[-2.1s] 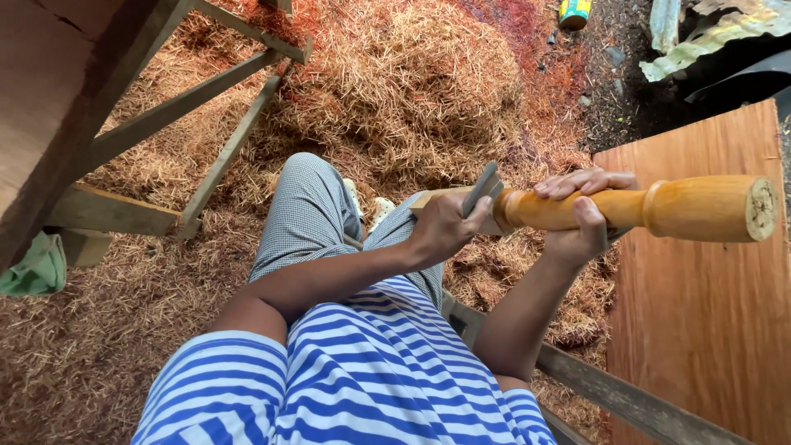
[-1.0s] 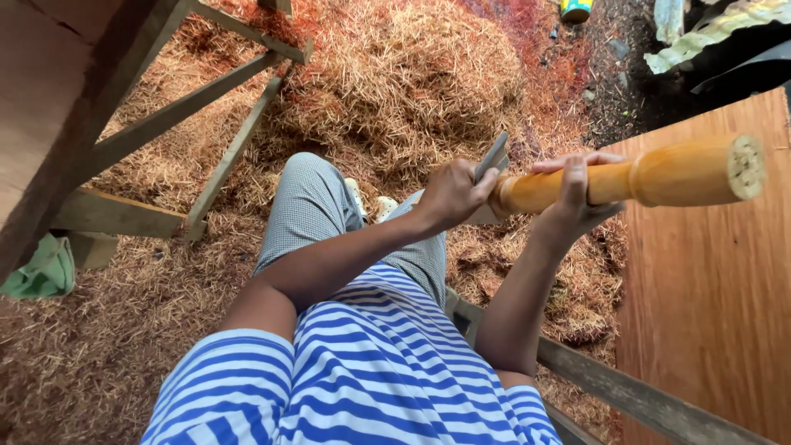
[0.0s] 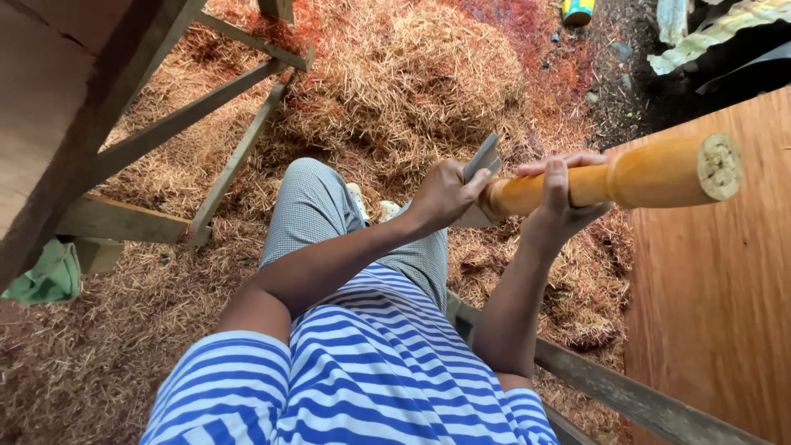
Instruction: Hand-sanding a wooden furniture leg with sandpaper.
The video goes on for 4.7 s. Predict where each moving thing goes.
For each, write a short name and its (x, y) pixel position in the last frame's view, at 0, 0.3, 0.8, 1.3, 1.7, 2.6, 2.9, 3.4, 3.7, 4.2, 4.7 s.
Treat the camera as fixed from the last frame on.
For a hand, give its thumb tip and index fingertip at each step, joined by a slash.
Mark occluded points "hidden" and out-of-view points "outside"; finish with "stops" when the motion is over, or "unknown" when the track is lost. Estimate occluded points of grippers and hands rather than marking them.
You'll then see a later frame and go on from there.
turned wooden furniture leg: (581, 185) (582, 175) (604, 166) (606, 157) (595, 159) (599, 168) (604, 176) (609, 173) (607, 177) (596, 177) (598, 179)
folded grey sandpaper: (483, 158) (480, 159) (486, 157) (492, 158) (477, 174) (484, 169) (498, 148) (498, 145) (490, 166) (489, 171) (496, 165)
left hand: (486, 171)/(479, 200) (486, 171)/(483, 194) (493, 170)/(489, 192) (499, 172)/(488, 197) (483, 189)/(481, 214) (487, 183)/(481, 210) (503, 162)/(497, 191) (504, 159)/(498, 188) (496, 181)/(495, 207) (494, 185)/(496, 203) (500, 182)/(494, 199)
right hand: (561, 158)/(575, 160) (551, 153)/(571, 153) (568, 146)/(572, 148) (571, 144)/(577, 144) (563, 145)/(564, 145) (566, 152)/(569, 149) (567, 163)/(576, 154) (572, 164)/(582, 152) (570, 168)/(582, 157) (563, 169)/(573, 156) (565, 174)/(577, 160)

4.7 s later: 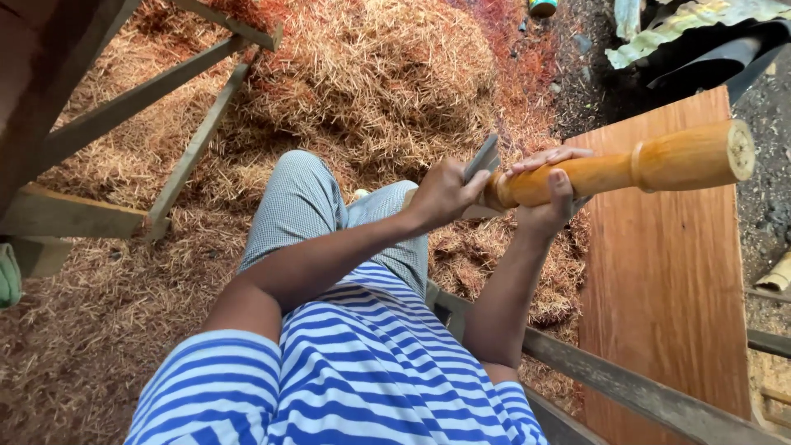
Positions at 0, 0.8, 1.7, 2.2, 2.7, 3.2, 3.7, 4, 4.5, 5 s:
turned wooden furniture leg: (586, 176) (590, 174) (577, 172) (575, 170) (578, 167) (580, 164) (581, 164) (580, 164) (575, 164) (571, 169)
folded grey sandpaper: (483, 158) (494, 143) (496, 139) (485, 144) (475, 148) (468, 154) (471, 154) (479, 142) (474, 138) (470, 144)
left hand: (487, 175)/(481, 192) (496, 159)/(481, 180) (499, 153)/(484, 171) (485, 157)/(472, 176) (480, 163)/(469, 188) (473, 166)/(472, 184) (477, 167)/(476, 187) (485, 150)/(480, 175) (481, 146)/(475, 173) (476, 150)/(473, 175)
right hand: (556, 170)/(566, 156) (561, 172)/(562, 157) (546, 169)/(552, 152) (545, 166)/(551, 151) (548, 163)/(552, 149) (548, 159)/(553, 146) (547, 158)/(554, 144) (546, 157)/(554, 143) (543, 156)/(550, 143) (535, 163)/(544, 149)

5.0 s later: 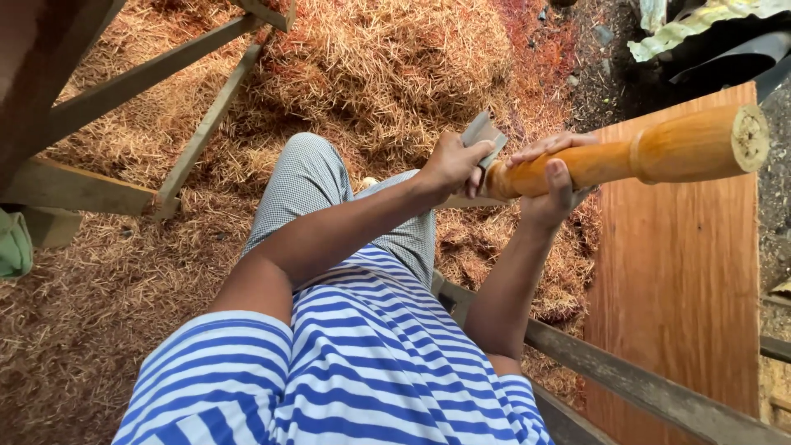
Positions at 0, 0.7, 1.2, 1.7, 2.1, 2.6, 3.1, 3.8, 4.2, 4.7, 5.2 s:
turned wooden furniture leg: (588, 164) (595, 159) (598, 160) (602, 157) (603, 155) (602, 155) (601, 158) (599, 163) (594, 170) (596, 169) (591, 164)
folded grey sandpaper: (483, 137) (479, 141) (481, 158) (483, 169) (488, 162) (493, 150) (499, 135) (491, 146) (486, 144) (484, 144) (479, 138)
left hand: (489, 144)/(486, 169) (486, 150)/(483, 178) (485, 171)/(484, 197) (485, 183)/(476, 211) (491, 177)/(497, 176) (494, 165)/(488, 191) (500, 152)/(492, 177) (495, 161)/(486, 175) (489, 157)/(479, 180) (490, 158)/(469, 181) (484, 152)/(474, 177)
right hand: (551, 157)/(561, 143) (561, 152)/(569, 138) (568, 150)/(575, 138) (582, 135)/(582, 136) (585, 133)/(587, 131) (580, 134)/(579, 136) (567, 145)/(576, 135) (563, 157)/(574, 142) (554, 172)/(560, 152) (559, 172)/(561, 151) (552, 162)/(558, 147)

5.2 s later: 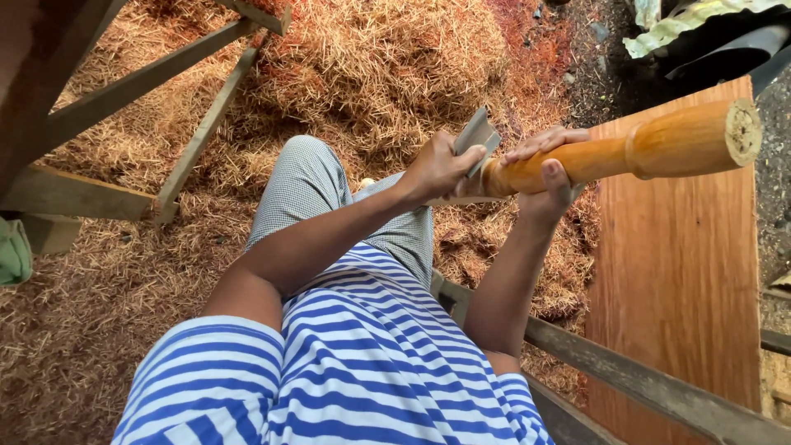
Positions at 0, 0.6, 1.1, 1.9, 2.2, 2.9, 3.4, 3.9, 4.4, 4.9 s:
turned wooden furniture leg: (587, 161) (594, 160) (591, 164) (596, 159) (589, 162) (595, 146) (597, 145) (593, 149) (590, 152) (589, 160)
folded grey sandpaper: (476, 136) (473, 142) (475, 139) (471, 145) (491, 128) (477, 162) (480, 160) (478, 150) (476, 149) (479, 144)
left hand: (481, 149)/(471, 175) (476, 152)/(477, 176) (481, 147)/(476, 175) (478, 154)/(477, 181) (495, 140)/(486, 165) (480, 173)/(482, 187) (484, 171)/(488, 178) (482, 164)/(476, 188) (481, 164)/(480, 182) (481, 158)/(474, 183)
right hand: (548, 159)/(555, 143) (558, 159)/(561, 142) (552, 163)/(557, 146) (560, 155)/(567, 139) (549, 160)/(558, 142) (570, 127)/(571, 129) (575, 127)/(578, 126) (558, 139)/(569, 130) (554, 147)/(565, 133) (552, 159)/(558, 142)

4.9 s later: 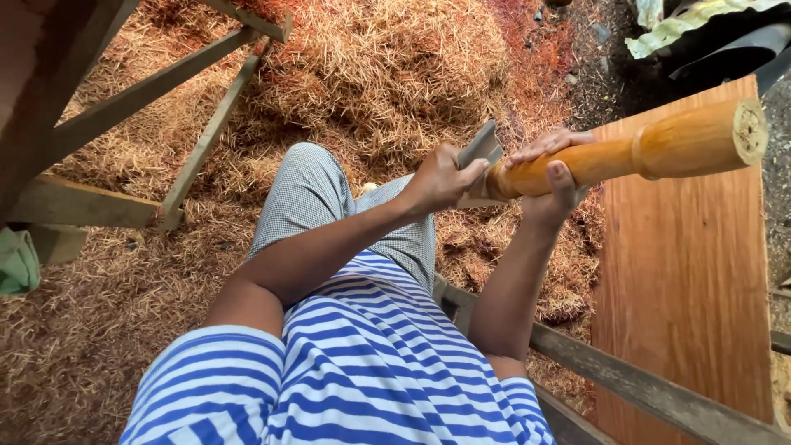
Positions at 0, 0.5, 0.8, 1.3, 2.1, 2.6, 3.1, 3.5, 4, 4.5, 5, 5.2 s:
turned wooden furniture leg: (590, 162) (560, 158) (583, 160) (571, 155) (575, 150) (574, 152) (576, 154) (570, 150) (577, 151) stops
left hand: (483, 162)/(476, 186) (484, 146)/(481, 165) (488, 160)/(483, 177) (484, 160)/(480, 177) (481, 165)/(474, 182) (479, 163)/(473, 181) (484, 158)/(478, 177) (474, 158)/(465, 179) (479, 162)/(471, 183) stops
right hand: (552, 161)/(558, 144) (529, 149)/(543, 141) (554, 155)/(559, 141) (546, 139)/(553, 135) (553, 141)/(553, 137) (550, 142)/(551, 137) (551, 143)/(552, 139) (546, 139)/(545, 138) (552, 140)/(552, 138) stops

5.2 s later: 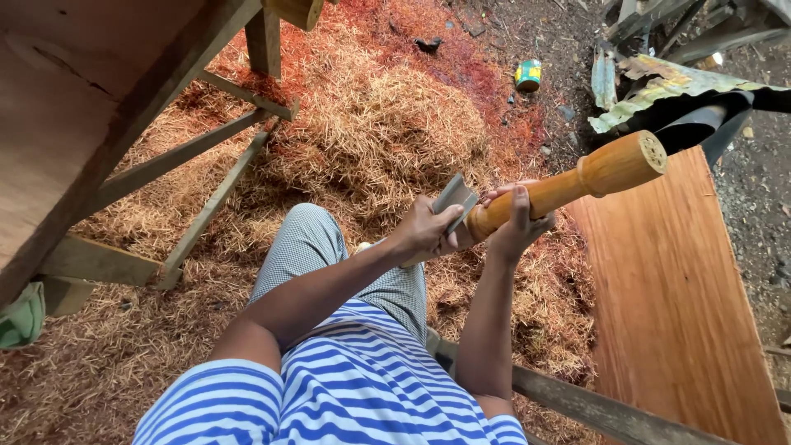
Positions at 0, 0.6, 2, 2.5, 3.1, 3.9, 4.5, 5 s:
right hand: (520, 187)/(519, 186) (517, 188)/(521, 183) (516, 186)/(519, 184) (511, 187)/(529, 183) (513, 189)/(525, 188) (502, 192)/(513, 186) (516, 193)/(518, 190) (520, 191)/(523, 187)

